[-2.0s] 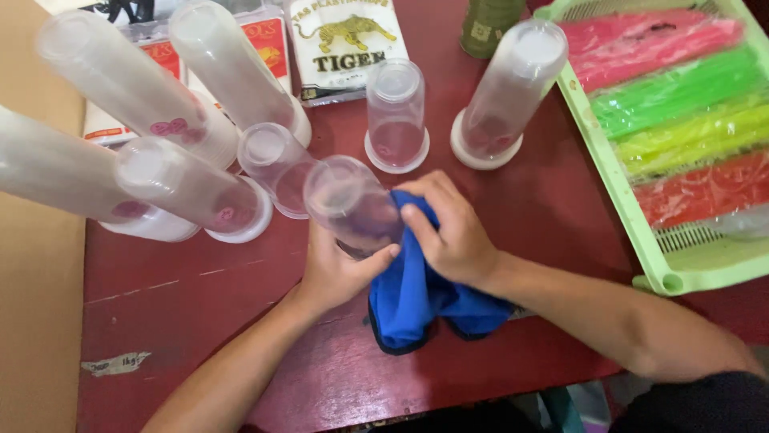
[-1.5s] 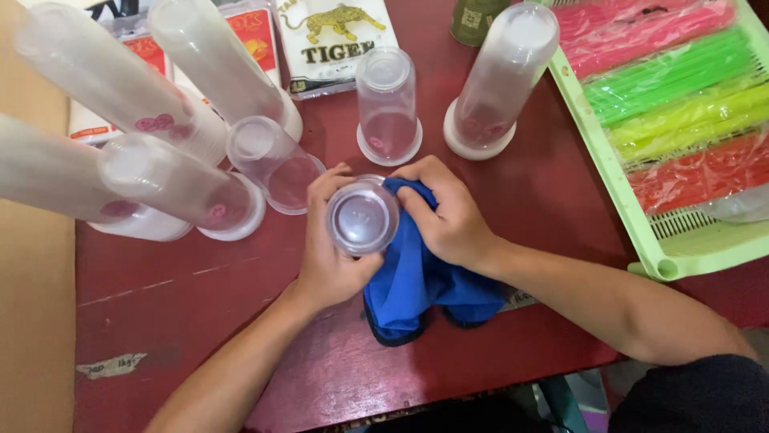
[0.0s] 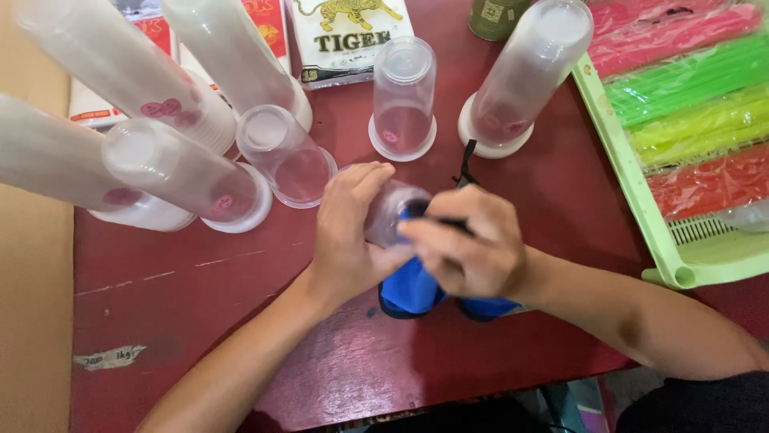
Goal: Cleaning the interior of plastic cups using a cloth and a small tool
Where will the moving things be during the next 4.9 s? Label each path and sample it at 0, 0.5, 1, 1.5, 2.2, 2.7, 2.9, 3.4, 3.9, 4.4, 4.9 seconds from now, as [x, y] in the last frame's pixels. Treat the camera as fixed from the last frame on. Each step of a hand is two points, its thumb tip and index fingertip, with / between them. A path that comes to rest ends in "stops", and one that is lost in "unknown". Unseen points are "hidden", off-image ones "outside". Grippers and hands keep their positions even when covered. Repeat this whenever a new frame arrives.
clear plastic cup: [394, 216] [398, 224] [380, 203] [386, 204] [372, 193] [372, 189] [374, 196] [371, 197] [374, 195] [361, 198] [340, 194]
blue cloth with black trim: [423, 279] [419, 280] [442, 261] [442, 260] [432, 252] [432, 249] [436, 254] [430, 246] [432, 262] [429, 258] [422, 274]
left hand: [428, 233]/[391, 172] [422, 229]/[394, 190] [419, 229]/[373, 163] [419, 230]/[376, 164] [402, 221]/[348, 152] [413, 220]/[349, 144] [399, 221]/[357, 157] [404, 226]/[357, 156] [401, 227]/[360, 153] [402, 225]/[345, 162] [392, 210]/[314, 163]
right hand: [419, 243]/[405, 233] [420, 263]/[409, 257] [422, 210]/[420, 180] [421, 188]/[418, 171] [422, 174]/[423, 155] [415, 191]/[406, 167] [411, 186]/[402, 168] [424, 180]/[421, 165] [416, 198]/[400, 195] [413, 197]/[406, 184] [399, 236]/[396, 204]

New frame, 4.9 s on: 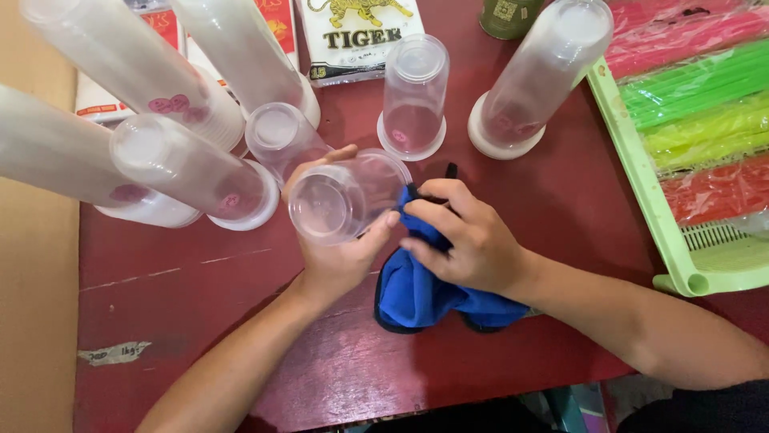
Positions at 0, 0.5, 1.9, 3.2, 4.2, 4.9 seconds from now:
clear plastic cup: [348, 196] [336, 209] [375, 214] [369, 199] [340, 191] [388, 149]
blue cloth with black trim: [430, 277] [457, 228] [446, 249] [442, 252] [417, 266] [427, 259]
left hand: [401, 212]/[322, 164] [386, 220]/[308, 171] [413, 238]/[365, 174] [428, 237]/[383, 167] [409, 211]/[336, 156] [414, 213]/[360, 142]
right hand: [406, 238]/[404, 206] [449, 191]/[441, 170] [433, 183]/[421, 173] [436, 188]/[431, 176] [405, 232]/[403, 217] [426, 202]/[430, 187]

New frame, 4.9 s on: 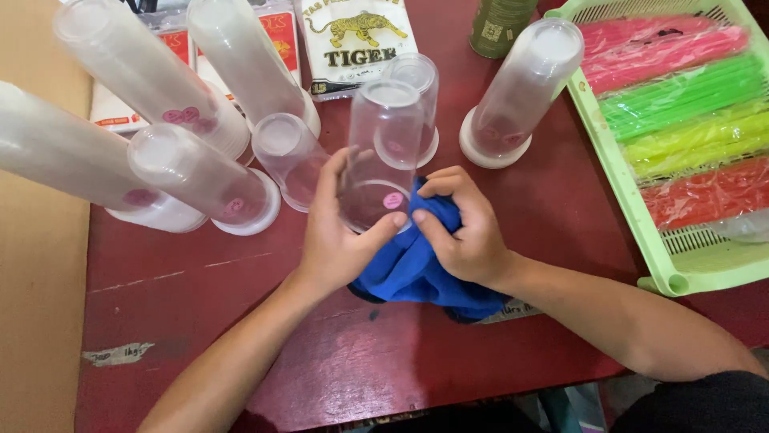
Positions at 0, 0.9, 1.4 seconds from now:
clear plastic cup: [382, 156] [409, 64] [407, 110]
blue cloth with black trim: [421, 261] [438, 213] [429, 247]
left hand: [407, 216]/[357, 150] [440, 122]/[378, 52] [427, 157]/[384, 93]
right hand: [419, 207]/[422, 193] [448, 136]/[452, 99] [422, 197]/[428, 189]

